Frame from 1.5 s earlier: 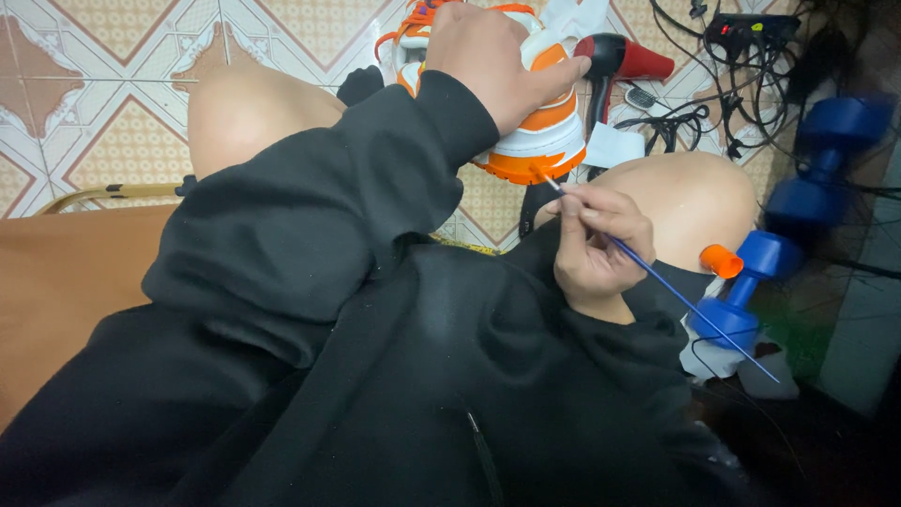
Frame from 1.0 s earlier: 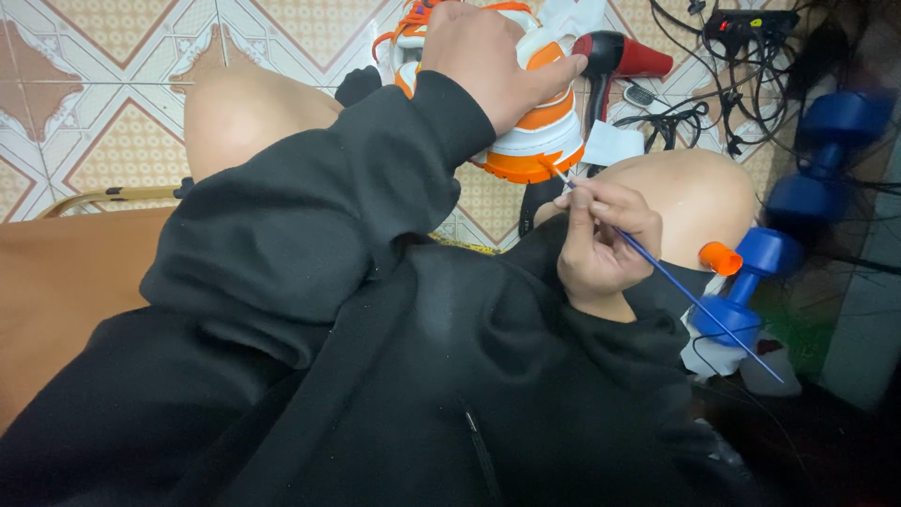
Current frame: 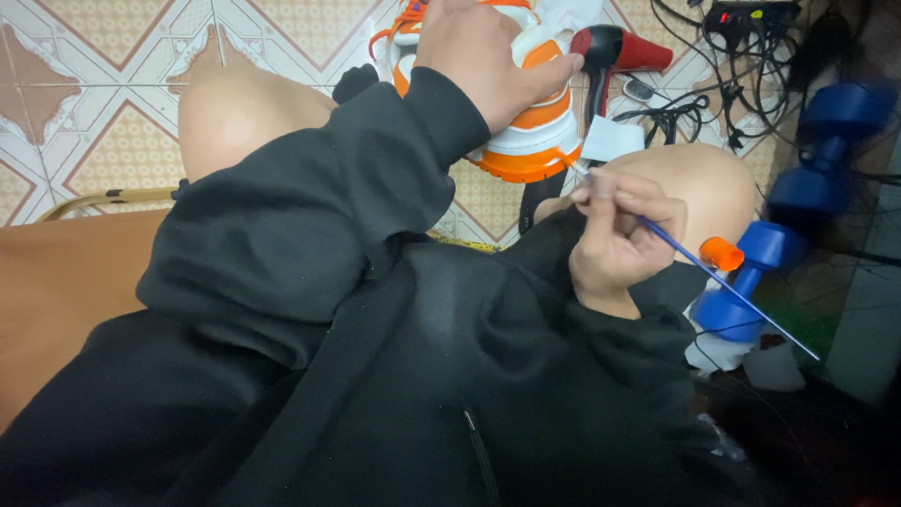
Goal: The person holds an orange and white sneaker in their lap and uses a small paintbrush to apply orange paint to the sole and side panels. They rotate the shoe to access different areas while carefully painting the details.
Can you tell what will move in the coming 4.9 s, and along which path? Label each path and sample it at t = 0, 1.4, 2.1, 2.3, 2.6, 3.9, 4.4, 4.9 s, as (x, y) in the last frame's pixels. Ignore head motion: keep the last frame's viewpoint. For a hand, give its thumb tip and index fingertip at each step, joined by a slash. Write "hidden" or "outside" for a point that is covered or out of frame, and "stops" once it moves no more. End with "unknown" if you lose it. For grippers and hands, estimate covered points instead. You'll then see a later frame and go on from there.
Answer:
blue-handled paintbrush: (690, 256) (675, 270) (670, 268) (682, 266) (682, 267) (697, 252) stops
right hand: (601, 176)/(622, 197) (577, 185)/(598, 202) (578, 184)/(597, 200) (589, 180)/(605, 198) (590, 184)/(609, 203) (607, 178)/(626, 200) stops

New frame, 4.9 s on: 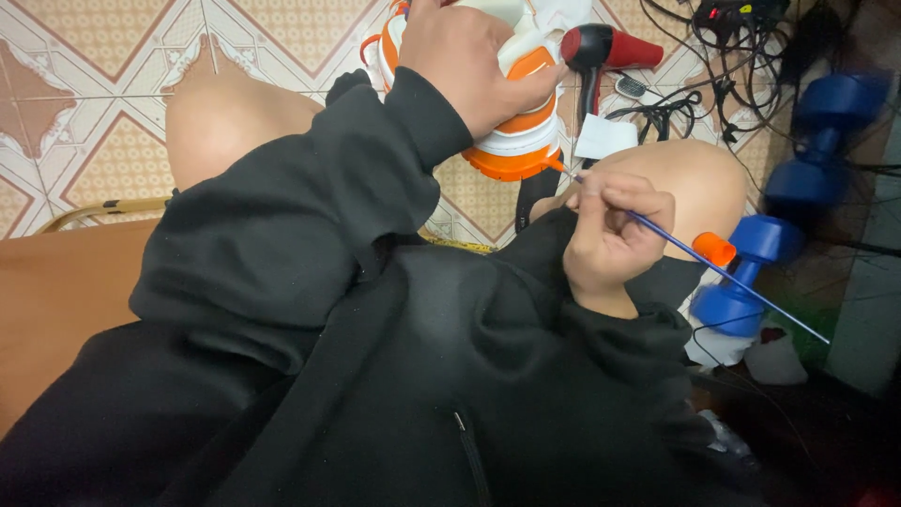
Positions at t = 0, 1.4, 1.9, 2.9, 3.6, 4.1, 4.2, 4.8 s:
orange and white sneaker: (517, 114) (515, 114) (515, 115) (514, 118) (505, 93) (516, 105) (511, 101) (511, 87)
blue-handled paintbrush: (687, 249) (664, 263) (686, 249) (689, 242) (748, 356) (794, 405) (799, 405) (806, 401)
left hand: (567, 63)/(475, 77) (564, 61)/(475, 79) (565, 66)/(479, 81) (566, 79)/(469, 79) (544, 78)/(500, 75) (543, 63)/(515, 84) (540, 40)/(504, 70) (528, 46)/(510, 49)
right hand: (590, 179)/(611, 199) (568, 186)/(591, 204) (589, 180)/(612, 197) (591, 181)/(614, 198) (691, 263)/(736, 276) (771, 323)/(849, 346) (769, 316)/(842, 329) (754, 293)/(823, 296)

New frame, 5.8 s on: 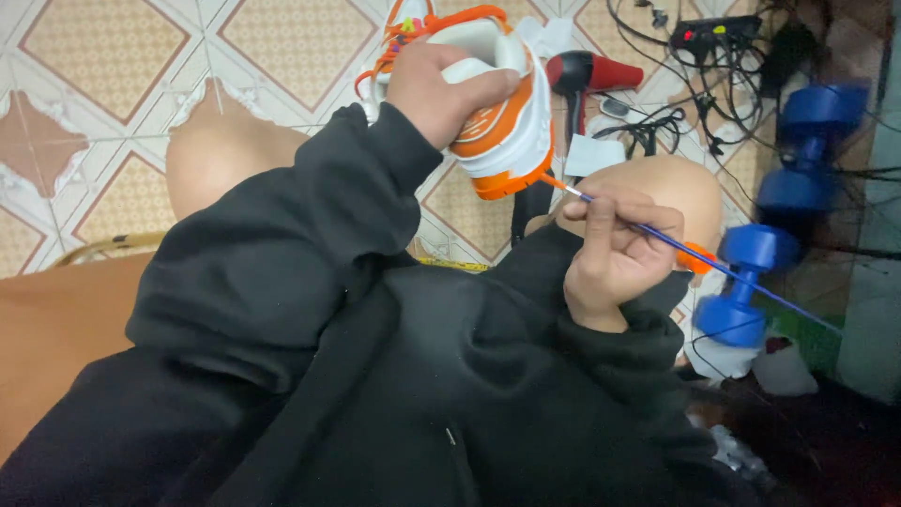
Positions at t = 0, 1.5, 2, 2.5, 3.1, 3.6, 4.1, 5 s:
orange and white sneaker: (500, 110) (490, 123) (488, 123) (490, 126) (491, 128) (487, 127) (486, 128) (485, 138)
blue-handled paintbrush: (690, 253) (646, 271) (634, 274) (659, 254) (665, 249) (650, 266) (658, 260) (675, 235)
left hand: (513, 77)/(462, 107) (516, 82)/(489, 104) (516, 83)/(480, 109) (521, 91)/(479, 116) (523, 93)/(469, 118) (517, 92)/(466, 115) (518, 90)/(464, 112) (521, 105)/(478, 122)
right hand: (603, 197)/(625, 209) (552, 199)/(573, 213) (541, 205)/(563, 221) (571, 191)/(592, 208) (577, 188)/(597, 205) (549, 200)/(573, 215) (555, 196)/(576, 211) (565, 187)/(587, 201)

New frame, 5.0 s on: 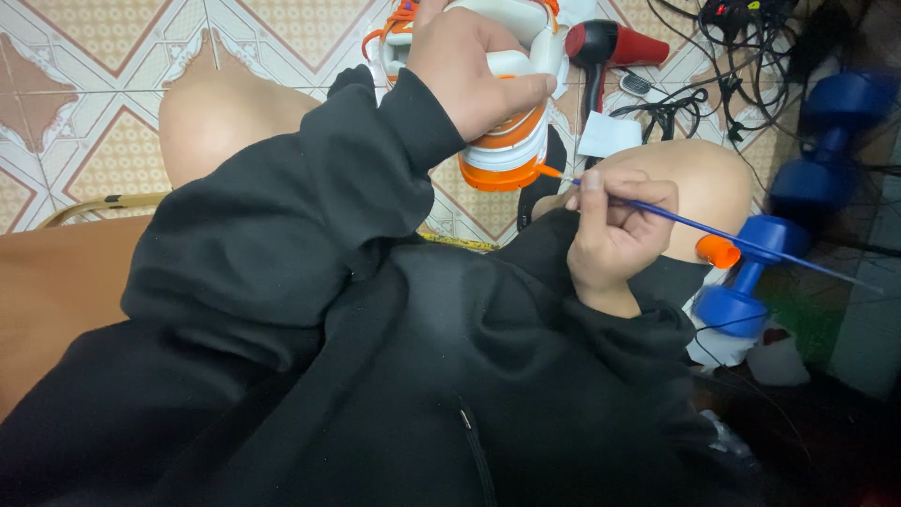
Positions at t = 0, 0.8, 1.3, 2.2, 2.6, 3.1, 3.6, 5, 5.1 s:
blue-handled paintbrush: (710, 230) (671, 267) (666, 269) (691, 252) (698, 247) (702, 248) (701, 248) (700, 258) (700, 263)
left hand: (550, 79)/(502, 95) (548, 70)/(512, 76) (546, 64)/(504, 82) (555, 72)/(523, 84) (556, 70)/(520, 92) (555, 70)/(529, 83) (557, 80)/(526, 92) (556, 90)/(534, 84) (556, 92)/(534, 83)
right hand: (593, 172)/(616, 188) (561, 195)/(586, 214) (560, 190)/(585, 209) (593, 183)/(615, 205) (607, 178)/(627, 200) (609, 182)/(632, 203) (608, 182)/(631, 207) (603, 184)/(625, 205) (599, 186)/(621, 205)

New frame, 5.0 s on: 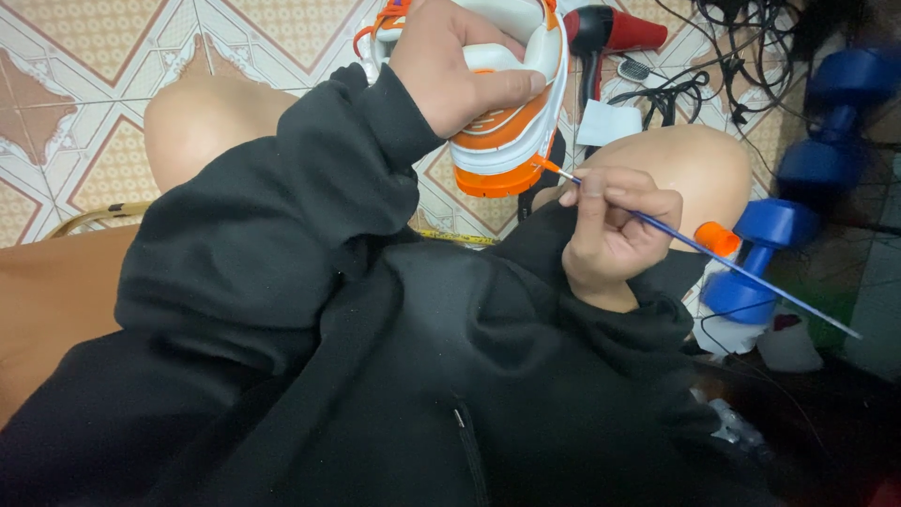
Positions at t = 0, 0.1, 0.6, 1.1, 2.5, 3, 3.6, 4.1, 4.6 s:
blue-handled paintbrush: (695, 246) (695, 252) (688, 256) (703, 230) (703, 243) (709, 239) (701, 242) (709, 245) (692, 248)

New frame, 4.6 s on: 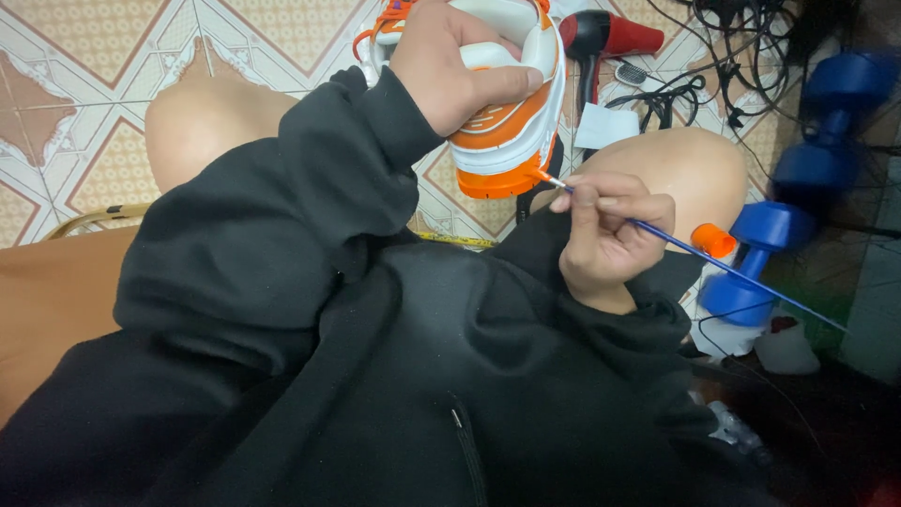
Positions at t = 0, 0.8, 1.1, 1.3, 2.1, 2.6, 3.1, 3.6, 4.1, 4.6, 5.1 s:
orange and white sneaker: (505, 106) (505, 110) (501, 113) (502, 114) (505, 113) (505, 111) (501, 112) (501, 113) (504, 113) (504, 108) (480, 86)
blue-handled paintbrush: (690, 249) (708, 233) (710, 226) (712, 228) (715, 235) (705, 246) (688, 253) (696, 254) (691, 250) (694, 254) (715, 240)
left hand: (539, 81)/(516, 86) (542, 85)/(519, 79) (539, 87)/(518, 77) (539, 87)/(517, 73) (539, 86)/(519, 70) (539, 82)/(521, 73) (537, 85)/(518, 80) (537, 88)/(518, 78) (538, 87)/(520, 70) (537, 79)/(520, 83) (501, 26)/(463, 56)
right hand: (588, 183)/(612, 207) (595, 176)/(620, 196) (589, 172)/(612, 192) (592, 173)/(614, 191) (603, 177)/(627, 197) (596, 182)/(621, 205) (579, 187)/(600, 200) (583, 190)/(602, 209) (586, 189)/(602, 211) (591, 189)/(609, 211) (650, 172)/(661, 193)

